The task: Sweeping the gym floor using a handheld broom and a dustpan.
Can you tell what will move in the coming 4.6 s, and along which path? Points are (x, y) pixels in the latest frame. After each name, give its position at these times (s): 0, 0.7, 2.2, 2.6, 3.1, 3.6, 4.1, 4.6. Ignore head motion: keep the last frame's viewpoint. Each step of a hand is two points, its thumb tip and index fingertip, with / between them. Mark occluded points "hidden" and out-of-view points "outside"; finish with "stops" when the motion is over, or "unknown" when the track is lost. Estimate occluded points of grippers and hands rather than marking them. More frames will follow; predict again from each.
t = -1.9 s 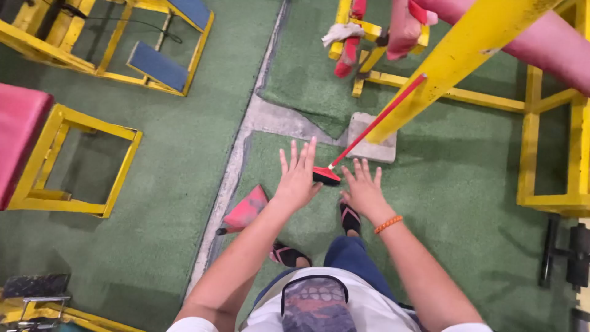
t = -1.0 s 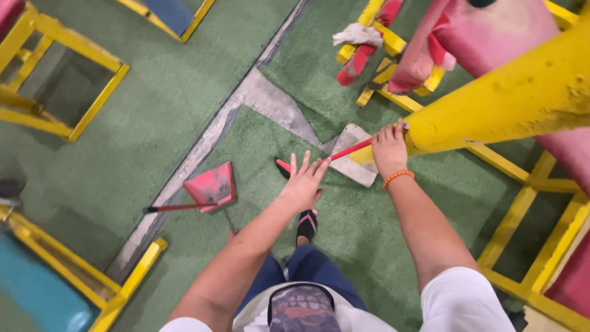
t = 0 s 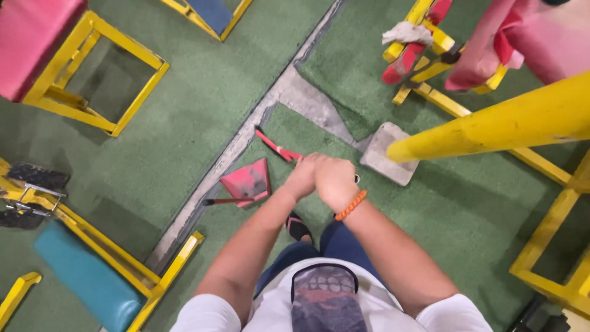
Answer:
red broom: (291, 155) (293, 92) outside outside outside outside outside outside
left hand: (327, 173)/(331, 160) (323, 106)/(332, 95) outside outside outside outside outside outside
right hand: (324, 163)/(322, 169) (339, 87)/(338, 99) outside outside (291, 44)/(290, 47) (289, 79)/(291, 76) (310, 68)/(309, 66) (303, 74)/(305, 72)

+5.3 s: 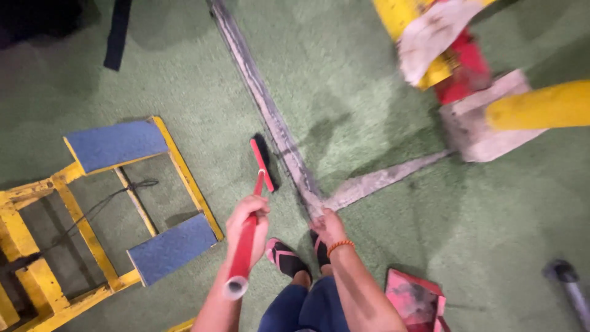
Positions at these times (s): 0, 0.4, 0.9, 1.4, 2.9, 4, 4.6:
red broom: (257, 192) (279, 226) (324, 243) (312, 212) outside outside outside
green carpet piece: (355, 148) (368, 145) stops
left hand: (261, 212)/(269, 212) (310, 294)/(316, 289) outside/(264, 286) (177, 285)/(189, 251) outside outside outside
right hand: (324, 207)/(322, 210) (299, 242)/(294, 243) (323, 244)/(321, 250) (324, 220)/(313, 223) outside outside outside

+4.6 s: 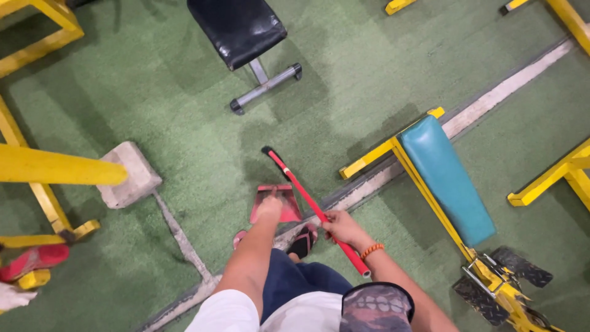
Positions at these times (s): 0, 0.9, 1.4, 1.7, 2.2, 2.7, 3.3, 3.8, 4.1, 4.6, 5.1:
red broom: (308, 198) (255, 154) (257, 118) (275, 74) (298, 43) (327, 10) outside outside outside outside outside
red long-handled dustpan: (277, 204) (257, 173) (253, 160) (268, 140) (289, 109) (306, 93) (339, 60) (361, 32) (366, 26) (378, 15) (367, 11)
left hand: (277, 203)/(277, 202) (210, 169)/(213, 170) (219, 123)/(217, 134) (251, 110)/(245, 114) (275, 80)/(267, 80) (308, 50)/(299, 53) (352, 1)/(341, 9) outside outside outside outside
right hand: (325, 227)/(322, 217) (284, 182)/(286, 171) (274, 125)/(277, 130) (289, 77)/(295, 84) (312, 47)/(310, 54) (345, 11)/(330, 21) outside outside outside outside outside

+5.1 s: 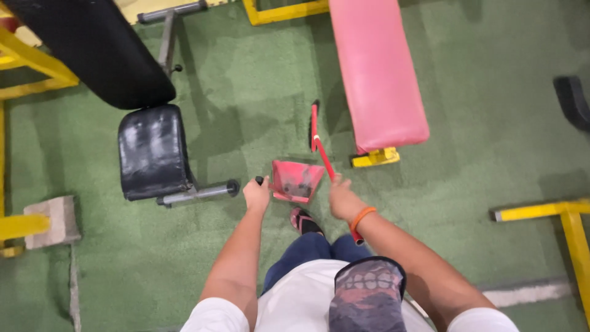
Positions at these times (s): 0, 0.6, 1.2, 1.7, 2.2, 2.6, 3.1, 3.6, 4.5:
red broom: (325, 160) (309, 105) (307, 55) (299, 40) outside outside (295, 11) outside outside
red long-handled dustpan: (296, 181) (270, 126) (267, 106) (256, 82) (250, 48) (256, 29) (254, 33) (254, 30) (250, 19)
left hand: (268, 177)/(262, 187) (253, 141)/(251, 150) (248, 117)/(245, 128) (242, 92)/(240, 99) (246, 63)/(241, 70) (257, 50)/(252, 53) (267, 46)/(262, 49) (266, 47)/(257, 48) (261, 29)/(252, 34)
right hand: (342, 203)/(340, 178) (324, 130)/(326, 129) (328, 61)/(329, 63) (319, 55)/(322, 58) outside/(329, 4) outside (318, 18)/(321, 27) outside/(326, 1) outside/(336, 2)

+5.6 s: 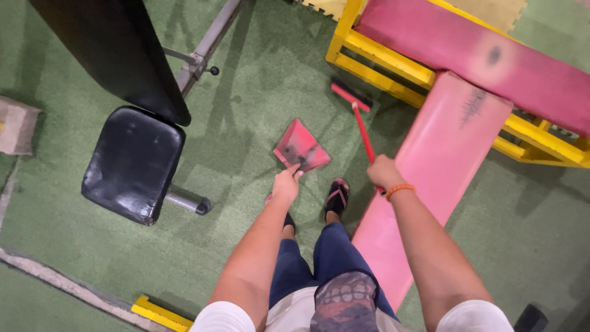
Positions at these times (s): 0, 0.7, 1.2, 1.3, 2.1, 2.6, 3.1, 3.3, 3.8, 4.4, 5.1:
red broom: (364, 135) (374, 160) (349, 185) (346, 188) (354, 173) (355, 143) (324, 104) (298, 120) (306, 83) (277, 113) (292, 76)
red long-handled dustpan: (301, 148) (299, 148) (299, 152) (297, 153) (303, 149) (304, 146) (272, 102) (260, 93) (257, 92) (258, 92) (258, 78)
left hand: (300, 173)/(301, 166) (300, 171)/(300, 164) (299, 177)/(300, 169) (302, 177)/(303, 170) (304, 176)/(302, 165) (284, 159)/(283, 151) (253, 117)/(253, 110) (250, 114)/(249, 106) (247, 107)/(245, 100) (248, 106)/(250, 99) (251, 99)/(249, 93)
right hand: (370, 171)/(373, 172) (417, 199)/(412, 193) (361, 221)/(359, 219) (374, 224)/(370, 218) (361, 208)/(360, 207) (403, 170)/(397, 167) (334, 130)/(330, 136) (307, 147)/(304, 151) (322, 121)/(320, 117) (308, 142)/(308, 140) (305, 118)/(304, 115)

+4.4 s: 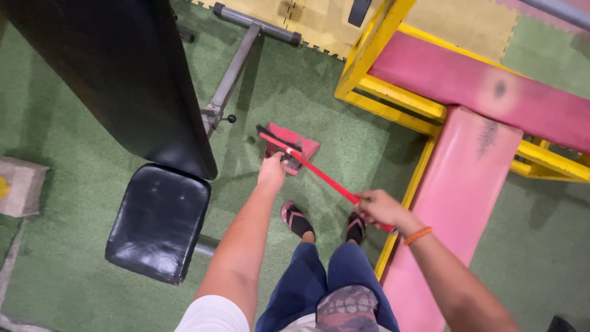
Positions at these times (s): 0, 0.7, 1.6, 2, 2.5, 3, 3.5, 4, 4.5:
red broom: (323, 176) (328, 135) (343, 71) (345, 130) (327, 60) (337, 131) (353, 76) (338, 144) (328, 147)
red long-handled dustpan: (291, 148) (293, 137) (293, 127) (289, 130) (290, 128) (288, 133) (289, 132) (287, 134) (282, 140)
right hand: (360, 206)/(355, 199) (347, 176)/(343, 171) (358, 106)/(360, 106) (384, 156)/(380, 156) (351, 90)/(349, 90) (382, 159)/(376, 154) (381, 107)/(380, 110) (373, 175)/(368, 168) (374, 175)/(366, 173)

